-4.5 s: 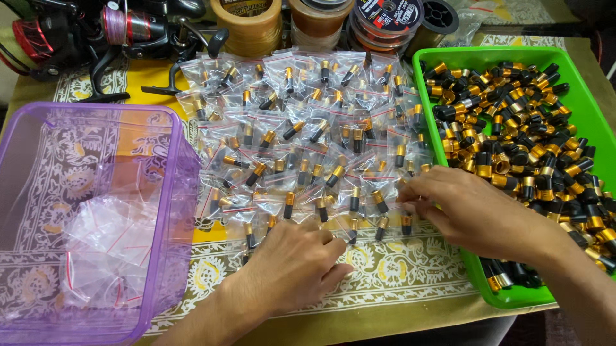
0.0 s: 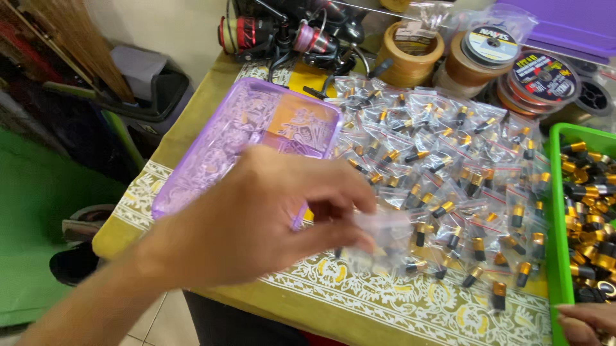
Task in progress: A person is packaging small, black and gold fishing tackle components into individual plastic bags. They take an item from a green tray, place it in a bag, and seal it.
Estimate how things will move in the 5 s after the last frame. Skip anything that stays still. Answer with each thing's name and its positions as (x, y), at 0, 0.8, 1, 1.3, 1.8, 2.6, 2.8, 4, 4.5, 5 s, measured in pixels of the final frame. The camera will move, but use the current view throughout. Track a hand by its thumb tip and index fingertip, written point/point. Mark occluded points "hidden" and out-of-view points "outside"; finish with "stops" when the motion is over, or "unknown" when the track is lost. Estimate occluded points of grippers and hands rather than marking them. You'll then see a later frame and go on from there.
small clear zip bag: (383, 242) (489, 274) (487, 272) (473, 268) (462, 254) (461, 259) (464, 255) (458, 243) (454, 239) (469, 247)
black and gold cap: hidden hidden hidden hidden hidden hidden hidden (482, 238) (449, 240) hidden
left hand: (371, 250)/(370, 220) (525, 318)/(501, 261) (518, 304)/(498, 256) (501, 292)/(488, 251) (478, 279)/(464, 231) (470, 273)/(466, 233) (472, 272)/(466, 227) (473, 261)/(469, 224) (473, 274)/(464, 213) (468, 238)/(468, 234)
right hand: (568, 326)/(560, 314) (505, 293)/(501, 281) (499, 287)/(491, 276) (485, 289)/(481, 288) outside/(547, 328) outside outside (494, 258)/(497, 239) (472, 255)/(465, 251) (481, 250)/(473, 244)

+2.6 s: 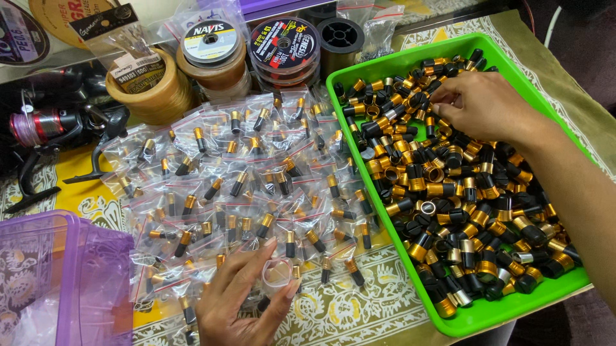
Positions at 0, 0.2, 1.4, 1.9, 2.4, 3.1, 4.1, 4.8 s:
small clear zip bag: (276, 277) (274, 273) (257, 270) (256, 265) (274, 263) (273, 272) (302, 217) (302, 189)
black and gold cap: hidden hidden (269, 253) (254, 268) hidden hidden (306, 222) (305, 193)
left hand: (293, 283)/(269, 247) (290, 283)/(264, 242) (275, 280)/(252, 246) (283, 291)/(246, 236) (252, 266)/(261, 255) (265, 277)/(271, 272) (251, 273)/(244, 241) (297, 305)/(299, 301)
right hand: (437, 111)/(433, 105) (425, 119)/(426, 112) (282, 271)/(279, 247) (271, 276)/(272, 269) (286, 257)/(283, 251) (274, 277)/(277, 269) (316, 210)/(308, 191) (303, 174)/(306, 171)

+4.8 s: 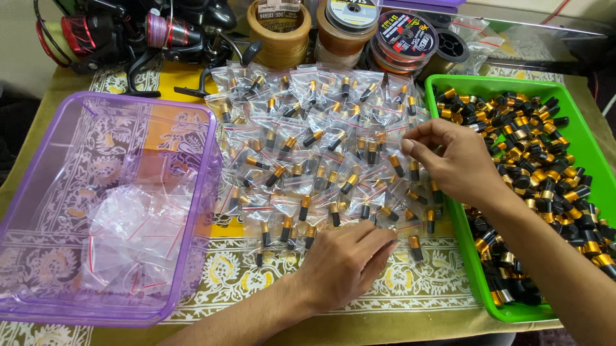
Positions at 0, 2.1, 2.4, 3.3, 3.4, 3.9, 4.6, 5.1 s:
small clear zip bag: hidden hidden (196, 202) (319, 216) (350, 216) (383, 217) (400, 220) (390, 223)
left hand: (394, 250)/(392, 249) (158, 257)/(169, 226) (152, 232)/(173, 224) (294, 228)/(280, 240) (328, 233)/(316, 236) (386, 243)/(372, 222) (409, 231)/(402, 207) (398, 233)/(385, 206)

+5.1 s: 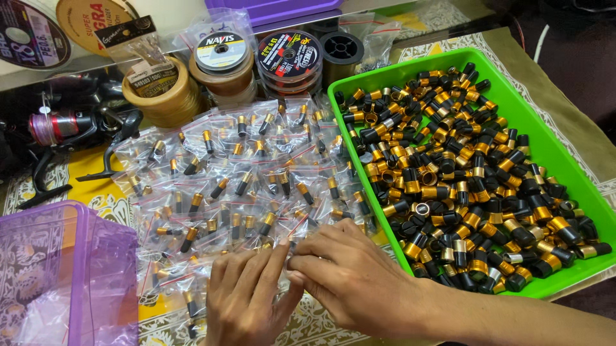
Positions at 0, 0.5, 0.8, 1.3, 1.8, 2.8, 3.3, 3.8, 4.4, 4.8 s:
small clear zip bag: (286, 269) (279, 266) (264, 255) (259, 257) (266, 248) (259, 251) (274, 252) (273, 253) (267, 273) (268, 277)
black and gold cap: hidden hidden hidden hidden (420, 111) hidden hidden (264, 264) (266, 282) (266, 283)
left hand: (302, 273)/(285, 248) (289, 271)/(273, 243) (276, 266)/(254, 229) (276, 276)/(254, 226) (280, 258)/(262, 234) (278, 265)/(256, 232) (256, 255)/(262, 248) (256, 257)/(260, 258) (258, 269)/(265, 271) (250, 271)/(258, 275)
right hand: (291, 280)/(293, 274) (329, 245)/(314, 222) (427, 131)/(420, 128) (423, 153)/(420, 147) (414, 130)/(414, 119) (272, 272)/(269, 249) (289, 248)/(284, 242) (286, 251)/(291, 253) (279, 267)/(281, 267) (285, 266)/(293, 268)

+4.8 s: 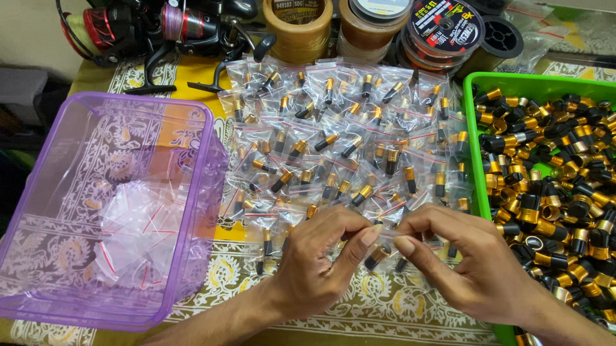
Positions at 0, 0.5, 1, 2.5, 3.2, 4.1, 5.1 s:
small clear zip bag: (380, 252) (393, 258) (438, 197) hidden hidden hidden hidden
black and gold cap: (376, 257) (396, 265) (438, 201) hidden hidden hidden hidden
small clear zip bag: hidden hidden hidden hidden (192, 201) (249, 274) (396, 249)
left hand: (375, 240)/(373, 246) (381, 253)/(378, 258) (311, 230)/(345, 222) (114, 227)/(134, 210) (183, 225)/(171, 223) (234, 263)/(246, 247) (382, 254)/(408, 207)
right hand: (399, 248)/(398, 251) (401, 259)/(406, 262) (466, 192)/(461, 178) (453, 244)/(452, 220) (473, 285)/(463, 263) (381, 319)/(376, 281) (407, 283)/(410, 258)

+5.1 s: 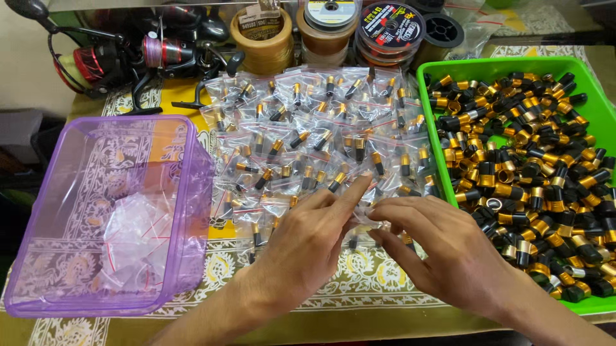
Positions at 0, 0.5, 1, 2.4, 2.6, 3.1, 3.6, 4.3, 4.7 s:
small clear zip bag: (362, 217) (356, 212) (359, 228) (320, 214) (314, 215) (309, 218) (319, 215) (309, 216) (309, 217)
left hand: (353, 225)/(366, 179) (375, 228)/(356, 184) (369, 238)/(368, 202) (328, 226)/(315, 196) (321, 228)/(315, 200) (318, 230)/(314, 203) (324, 229)/(321, 199) (315, 228)/(311, 197) (315, 231)/(312, 196)
right hand: (374, 244)/(373, 222) (365, 231)/(359, 204) (367, 239)/(366, 230) (495, 121)/(497, 112) (473, 129)/(462, 112) (496, 120)/(493, 113) (489, 120)/(475, 95) (568, 88)/(571, 112) (517, 108)/(529, 133)

